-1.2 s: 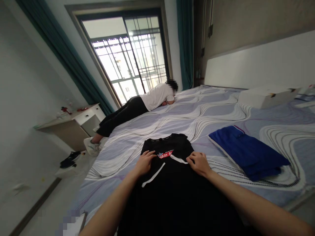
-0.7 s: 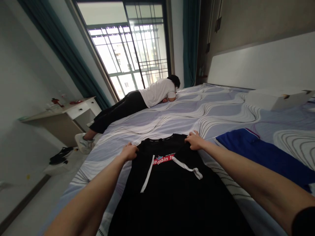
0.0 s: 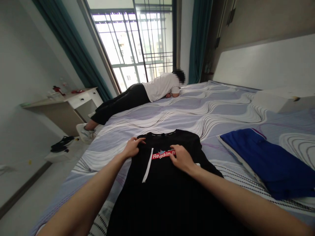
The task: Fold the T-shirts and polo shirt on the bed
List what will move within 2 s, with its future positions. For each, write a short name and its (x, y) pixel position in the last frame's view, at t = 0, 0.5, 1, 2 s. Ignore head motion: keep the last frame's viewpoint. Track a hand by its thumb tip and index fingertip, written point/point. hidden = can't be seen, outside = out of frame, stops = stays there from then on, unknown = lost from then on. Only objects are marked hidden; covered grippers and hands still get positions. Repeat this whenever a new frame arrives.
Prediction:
black T-shirt with red logo: (172, 187) (173, 186) (171, 193) (163, 200)
left hand: (137, 149)/(146, 140) (122, 152)/(127, 151) (120, 190)/(122, 172) (120, 188)/(130, 180)
right hand: (171, 154)/(170, 148) (130, 174)/(132, 178) (134, 155)/(143, 152) (141, 147)/(145, 147)

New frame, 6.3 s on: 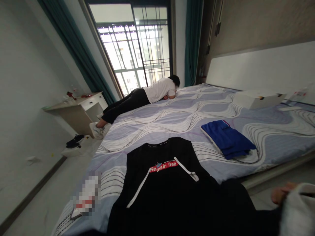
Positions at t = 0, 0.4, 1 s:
black T-shirt with red logo: hidden (155, 185) (162, 174)

